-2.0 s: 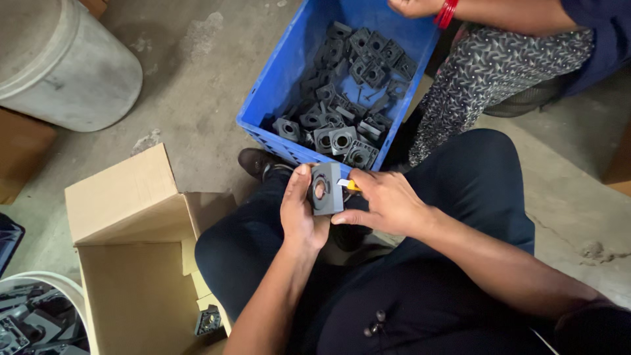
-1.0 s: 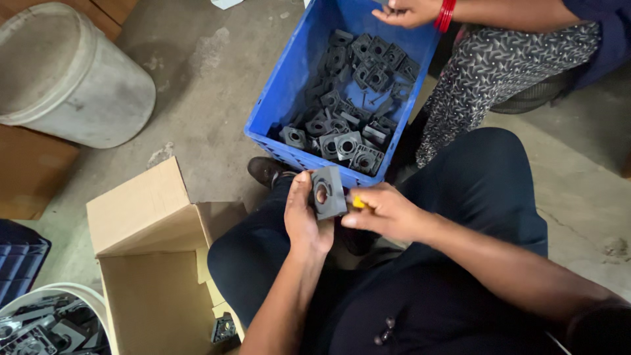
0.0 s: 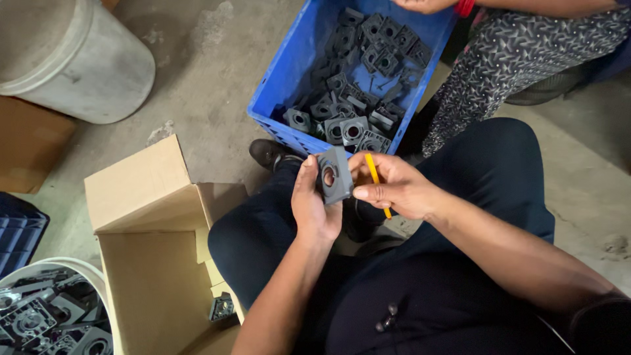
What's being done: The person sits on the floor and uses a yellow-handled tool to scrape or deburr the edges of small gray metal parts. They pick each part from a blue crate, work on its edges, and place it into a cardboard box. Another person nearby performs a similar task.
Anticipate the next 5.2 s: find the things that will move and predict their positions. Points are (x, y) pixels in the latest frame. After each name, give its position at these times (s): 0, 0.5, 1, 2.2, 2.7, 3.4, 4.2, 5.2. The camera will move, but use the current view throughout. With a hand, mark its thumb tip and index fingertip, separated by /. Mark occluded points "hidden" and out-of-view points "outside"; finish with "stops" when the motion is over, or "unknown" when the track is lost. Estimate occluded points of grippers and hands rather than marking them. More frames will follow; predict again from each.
yellow utility knife: (378, 184) (393, 167) (404, 164) (400, 173) (398, 183) (388, 168) (385, 176) (381, 174)
gray square part with round hole: (334, 175) (347, 155) (365, 161) (376, 157) (372, 161) (362, 170) stops
left hand: (309, 161)/(322, 160) (323, 161)/(331, 139) (349, 177)/(312, 135) (371, 184)/(350, 140) (349, 168)/(344, 140) (347, 176)/(340, 164) (355, 191)/(352, 174) (358, 183)/(353, 167)
right hand: (358, 192)/(348, 176) (380, 151)/(364, 143) (387, 156)/(380, 146) (389, 153)/(380, 150) (386, 161)/(377, 163) (391, 176)/(390, 176) (370, 191)/(383, 175) (374, 190)/(385, 180)

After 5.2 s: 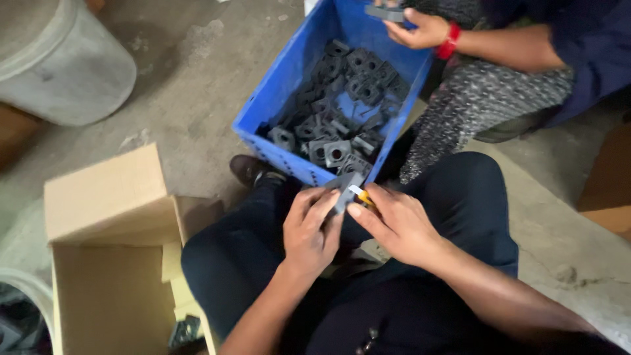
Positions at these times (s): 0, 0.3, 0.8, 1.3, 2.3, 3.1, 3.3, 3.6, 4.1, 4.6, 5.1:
yellow utility knife: (364, 197) (411, 174) (404, 145) (361, 136) (374, 208) (351, 215) (347, 232) (350, 209) (349, 213) (345, 232) (353, 222)
gray square part with round hole: (343, 192) (168, 253) stops
gray square part with round hole: (354, 166) (354, 166) (354, 166) (354, 166) (339, 222) (333, 221) (328, 217) (330, 219) (328, 219) (325, 218) (324, 214)
left hand: (342, 205)/(339, 189) (271, 196)/(256, 182) (143, 209)/(142, 205) (312, 200)/(299, 182) (314, 190)/(331, 187) (308, 194)/(325, 199) (303, 193)/(320, 198) (306, 193)/(324, 198) (303, 192)/(320, 196) (299, 193)/(316, 198) (298, 198)/(317, 195)
right hand: (356, 212)/(367, 203) (401, 181)/(393, 187) (394, 153)/(400, 156) (352, 151)/(362, 139) (354, 236)/(353, 207) (338, 260)/(354, 212) (334, 256)/(351, 228) (336, 255)/(353, 203) (335, 257)/(346, 209) (335, 256)/(349, 232) (327, 245)/(336, 220)

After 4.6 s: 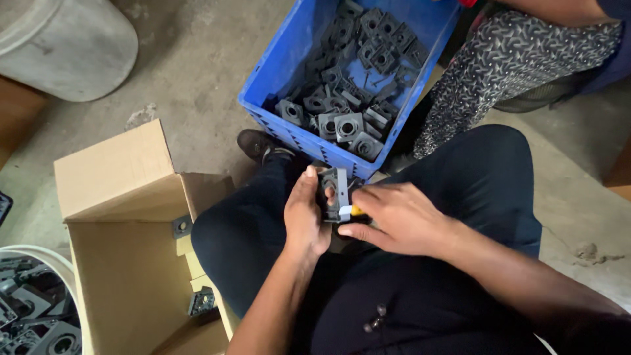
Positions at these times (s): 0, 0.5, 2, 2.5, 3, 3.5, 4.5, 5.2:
yellow utility knife: (356, 210) (364, 200) (363, 195) (367, 199) (365, 217) (378, 202) (363, 196) (355, 224)
gray square part with round hole: (335, 195) (334, 192) (341, 215) (342, 216) (337, 210) (346, 215) (339, 206) (337, 200)
left hand: (308, 170)/(326, 175) (307, 175)/(327, 171) (318, 180)/(337, 188) (320, 180)/(336, 189) (313, 174)/(331, 186) (315, 185)/(329, 165) (321, 179)/(331, 179) (317, 177)/(329, 178)
right hand: (345, 235)/(360, 210) (337, 223)/(347, 197) (363, 263)/(358, 188) (362, 260)/(364, 195) (353, 249)/(362, 220) (363, 233)/(360, 216) (349, 252)/(365, 193) (341, 240)/(356, 218)

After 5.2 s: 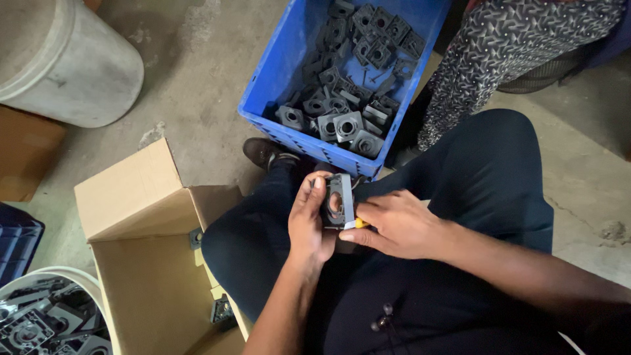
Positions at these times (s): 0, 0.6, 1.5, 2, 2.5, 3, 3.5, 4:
yellow utility knife: (359, 223) (382, 209) (358, 214) (357, 220) (356, 239) (356, 218) (363, 226) (374, 240)
gray square part with round hole: (339, 201) (359, 232) (340, 231) (338, 230) (334, 224) (336, 226) (334, 217) (342, 216)
left hand: (318, 180)/(330, 179) (319, 190)/(370, 191) (318, 185)/(337, 210) (315, 184)/(334, 207) (309, 181)/(329, 204) (311, 182)/(331, 205) (309, 178)/(327, 201) (357, 239)/(346, 200)
right hand: (347, 240)/(360, 217) (383, 221)/(357, 210) (355, 270)/(359, 208) (350, 267)/(361, 215) (346, 264)/(363, 233) (348, 261)/(366, 215) (347, 251)/(354, 232) (351, 254)/(362, 235)

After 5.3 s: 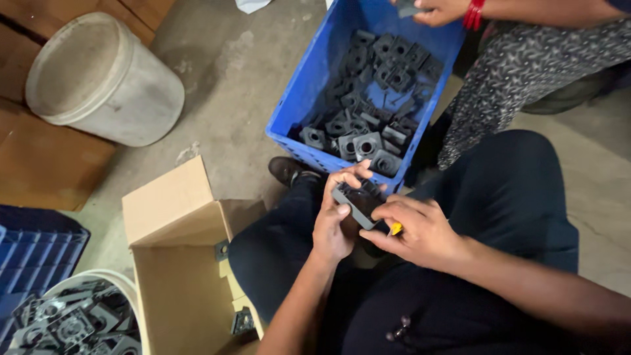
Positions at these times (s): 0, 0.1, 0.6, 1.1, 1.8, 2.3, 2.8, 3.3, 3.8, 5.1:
yellow utility knife: (395, 228) (399, 227) (390, 253) (388, 252) (412, 158) (420, 147) (421, 150) (438, 154) (431, 159) (425, 195)
gray square part with round hole: (358, 202) (362, 201) (379, 198) (382, 195) (384, 138) (384, 126) (387, 128) (404, 135) (387, 153) (363, 197)
left hand: (345, 206)/(356, 185) (349, 205)/(359, 181) (356, 215)/(375, 181) (360, 212)/(377, 179) (376, 137)/(383, 120) (376, 120)/(386, 105) (381, 122)/(389, 105) (405, 123)/(406, 119) (372, 144)/(384, 136) (342, 174)/(351, 178)
right hand: (365, 237)/(377, 216) (368, 234)/(380, 214) (370, 238)/(382, 226) (374, 236)/(383, 224) (385, 162)/(398, 151) (391, 145)/(396, 135) (392, 149)/(399, 141) (410, 152)/(417, 143) (402, 160)/(406, 151) (410, 208)/(404, 197)

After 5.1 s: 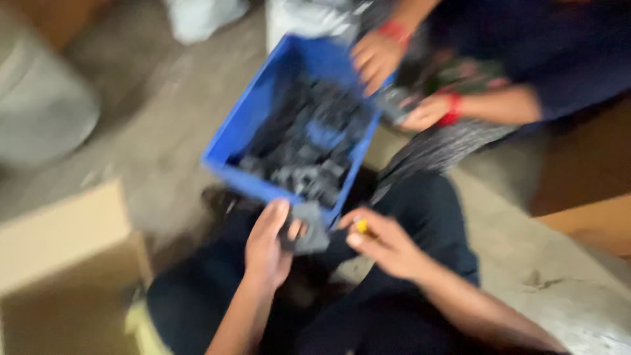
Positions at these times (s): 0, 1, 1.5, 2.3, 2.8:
yellow utility knife: (363, 227) (335, 230) (340, 231) (346, 223) (332, 239)
left hand: (284, 206)/(293, 209) (288, 203)/(304, 208) (280, 203)/(292, 203) (290, 210)/(305, 216) (285, 210)/(299, 217)
right hand: (350, 239)/(344, 229) (323, 270)/(332, 229) (320, 261)/(328, 239) (338, 242)/(327, 228) (323, 276)/(324, 238)

